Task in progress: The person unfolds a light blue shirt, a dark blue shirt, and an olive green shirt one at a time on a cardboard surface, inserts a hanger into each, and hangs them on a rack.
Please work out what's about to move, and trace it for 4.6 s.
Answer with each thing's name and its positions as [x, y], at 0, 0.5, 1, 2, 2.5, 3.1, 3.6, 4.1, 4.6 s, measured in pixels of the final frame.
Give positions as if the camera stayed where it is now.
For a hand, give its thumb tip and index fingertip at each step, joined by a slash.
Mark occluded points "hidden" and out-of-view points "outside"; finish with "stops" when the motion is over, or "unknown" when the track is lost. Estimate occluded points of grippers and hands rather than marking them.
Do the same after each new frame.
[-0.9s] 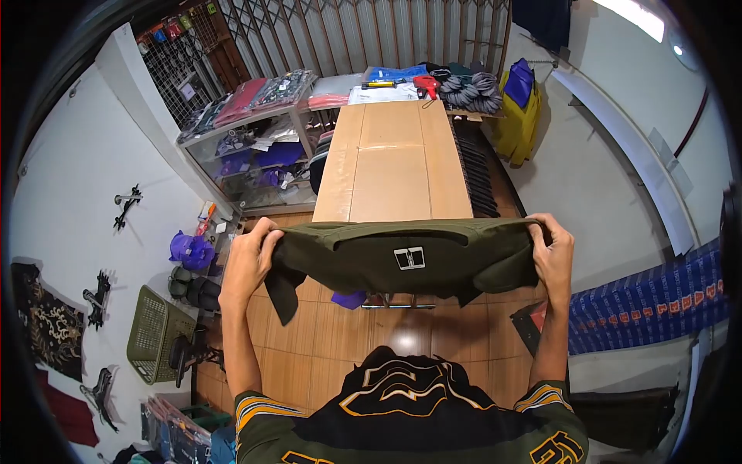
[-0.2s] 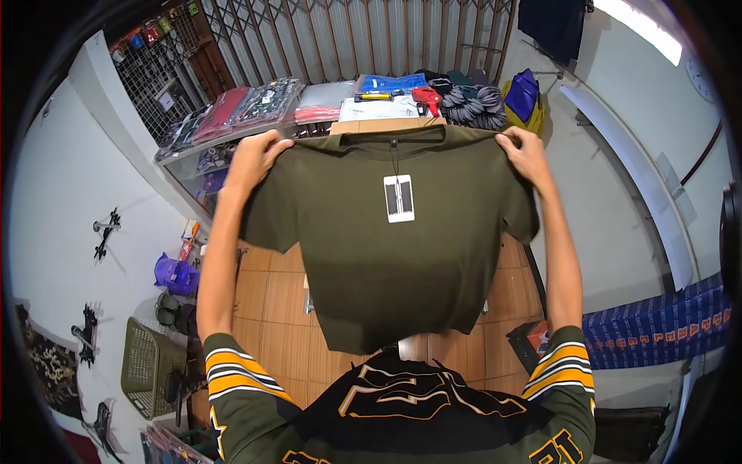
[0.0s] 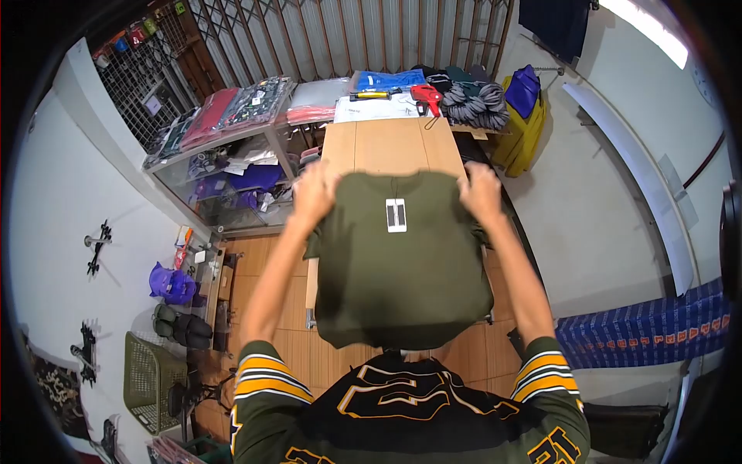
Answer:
black plastic hanger: hidden hidden hidden hidden [485, 251] [569, 225] [497, 216] [451, 184] [424, 173]
left hand: [338, 176]/[325, 160] [364, 200]/[348, 183] [361, 278]/[346, 254] [492, 244]/[480, 222] [491, 243]/[481, 221] [504, 241]/[486, 215] [436, 231]/[437, 231] [381, 191]/[382, 187] [357, 180]/[351, 171]
right hand: [462, 179]/[468, 166] [426, 196]/[440, 180] [446, 270]/[461, 249] [499, 252]/[494, 257] [496, 246]/[489, 250] [600, 226]/[598, 228] [521, 237]/[520, 241] [472, 201]/[474, 192] [440, 187]/[444, 182]

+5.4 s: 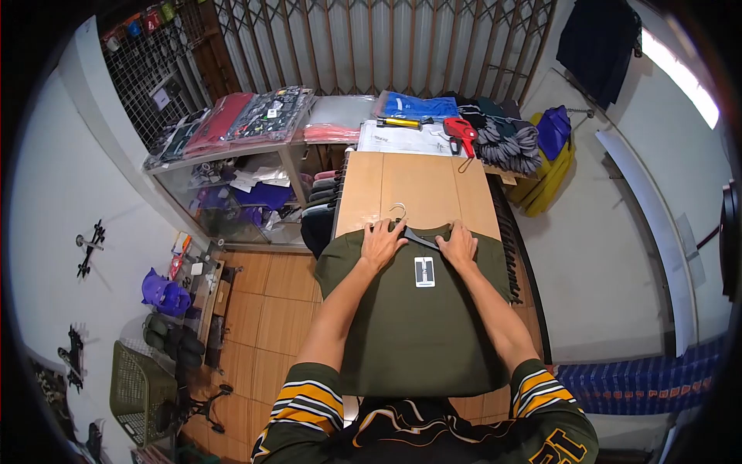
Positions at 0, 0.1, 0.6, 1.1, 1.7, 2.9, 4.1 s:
olive green t-shirt: [420, 309] [421, 309] [424, 311] [421, 308] [424, 305] [402, 434] [215, 303]
black plastic hanger: [407, 233] [409, 233] [404, 228] [427, 218] [428, 214] outside [186, 274]
left hand: [406, 242]/[405, 219] [407, 241]/[405, 219] [405, 234]/[398, 222] [428, 224]/[424, 212] [398, 224]/[386, 215] outside [170, 269]/[177, 262]
right hand: [440, 237]/[450, 231] [449, 240]/[459, 234] [473, 252]/[481, 247] [445, 305]/[459, 288] [491, 387]/[502, 381] outside [191, 289]/[197, 278]

